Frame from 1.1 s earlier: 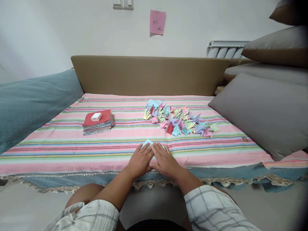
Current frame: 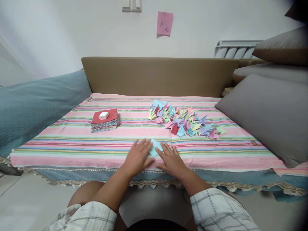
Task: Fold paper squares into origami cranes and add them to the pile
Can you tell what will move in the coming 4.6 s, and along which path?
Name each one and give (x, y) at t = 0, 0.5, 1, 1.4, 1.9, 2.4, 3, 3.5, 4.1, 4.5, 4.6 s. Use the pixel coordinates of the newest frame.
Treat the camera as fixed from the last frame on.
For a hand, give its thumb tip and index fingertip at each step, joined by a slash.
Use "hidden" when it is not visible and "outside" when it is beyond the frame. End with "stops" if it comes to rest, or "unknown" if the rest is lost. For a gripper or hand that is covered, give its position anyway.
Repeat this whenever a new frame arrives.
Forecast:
left hand: (153, 160)/(153, 146) (160, 168)/(160, 148) (156, 166)/(161, 150) (156, 165)/(161, 150) (148, 165)/(153, 150) (149, 158)/(149, 145) (152, 153)/(150, 147) (149, 144)/(150, 143) (140, 145)/(144, 142) (142, 147)/(145, 145) (143, 146)/(146, 145)
right hand: (157, 165)/(155, 148) (161, 164)/(159, 148) (170, 157)/(173, 146) (151, 162)/(153, 144) (155, 161)/(158, 144) (155, 159)/(156, 147) (156, 151)/(155, 148) (160, 143)/(159, 139) (156, 148)/(155, 146) stops

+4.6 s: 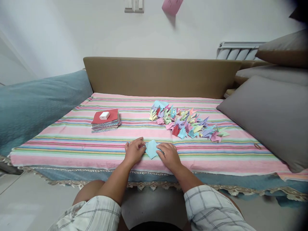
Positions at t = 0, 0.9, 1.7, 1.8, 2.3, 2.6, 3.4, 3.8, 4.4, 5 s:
light blue origami paper: (152, 149) (154, 149) (154, 146) (155, 147) (157, 146) (158, 146) (157, 148) (156, 147) (155, 149) (154, 149)
left hand: (144, 147)/(147, 146) (152, 151)/(154, 149) (156, 156)/(156, 153) (156, 155)/(156, 148) (157, 153)/(156, 142) (157, 151)/(156, 144) (155, 149)/(152, 151) (155, 150)/(149, 152) (148, 147)/(149, 145) (145, 147)/(147, 143)
right hand: (157, 150)/(156, 147) (157, 154)/(156, 147) (159, 152)/(158, 150) (159, 152)/(158, 150) (160, 152)/(158, 147) (162, 152)/(164, 137) (161, 150)/(160, 152) (161, 150)/(161, 152) (161, 150)/(161, 150) (161, 151)/(161, 149)

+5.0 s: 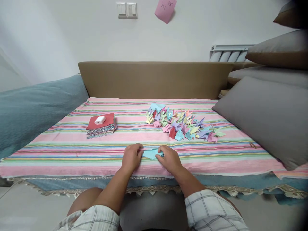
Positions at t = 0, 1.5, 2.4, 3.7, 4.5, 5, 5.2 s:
light blue origami paper: (151, 153) (158, 153) (158, 153) (155, 152) (157, 155) stops
left hand: (142, 151)/(144, 147) (153, 156)/(156, 151) (153, 157)/(156, 149) (152, 157)/(153, 147) (153, 164)/(155, 150) (158, 172)/(158, 153) (156, 172)/(158, 153)
right hand: (158, 155)/(158, 153) (165, 153)/(161, 152) (169, 154)/(163, 152) (153, 174)/(154, 155) (154, 175)/(153, 157) (162, 169)/(165, 155) (162, 166)/(166, 152)

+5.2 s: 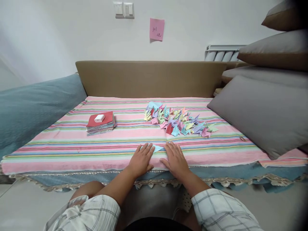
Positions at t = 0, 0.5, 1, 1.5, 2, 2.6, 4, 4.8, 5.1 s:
light blue origami paper: (157, 148) (153, 149) (150, 147) (150, 149) (150, 149) (151, 148) (150, 147) stops
left hand: (153, 165)/(156, 148) (152, 166)/(153, 148) (149, 165)/(153, 151) (148, 163)/(152, 155) (149, 155)/(150, 152) (149, 152)/(148, 152) (148, 151)/(145, 154) (148, 158)/(152, 151) (149, 159)/(153, 151)
right hand: (159, 160)/(163, 147) (149, 168)/(151, 149) (150, 166)/(152, 150) (154, 159)/(152, 150) (155, 155)/(152, 151) (155, 151)/(154, 152) (154, 150)/(156, 151) (155, 150)/(152, 147) (155, 149)/(152, 147)

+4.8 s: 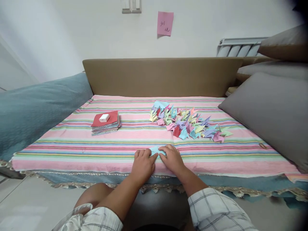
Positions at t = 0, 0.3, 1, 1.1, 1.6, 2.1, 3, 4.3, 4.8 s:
left hand: (153, 162)/(158, 154) (155, 164)/(159, 154) (157, 160)/(161, 150) (155, 157)/(161, 151) (156, 156)/(158, 152) (156, 153)/(155, 155) (154, 152)/(156, 148) (150, 157)/(158, 154) (155, 157)/(156, 151)
right hand: (161, 153)/(158, 150) (162, 152)/(158, 150) (167, 156)/(160, 154) (167, 157)/(161, 154) (160, 156)/(161, 155) (160, 152)/(160, 154) (162, 151)/(160, 148) (157, 168)/(157, 150) (157, 165)/(157, 149)

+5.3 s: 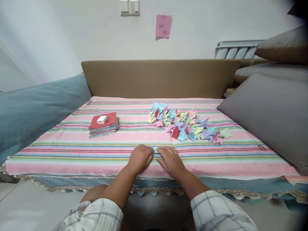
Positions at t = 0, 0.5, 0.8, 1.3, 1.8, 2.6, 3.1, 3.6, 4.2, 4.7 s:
left hand: (153, 153)/(155, 153) (154, 154)/(154, 149) (150, 151)/(152, 143) (159, 168)/(158, 152) (157, 159)/(158, 150) (155, 152)/(156, 151) (151, 159)/(159, 154) (152, 160)/(161, 154) (157, 154)/(156, 154) (156, 151)/(154, 153)
right hand: (158, 159)/(156, 150) (159, 152)/(157, 152) (160, 148)/(160, 151) (158, 148)/(159, 151) (159, 147)/(163, 152) (157, 145)/(161, 151) (161, 145)/(164, 149) (156, 160)/(153, 147) (161, 154)/(160, 154) (161, 151)/(162, 153)

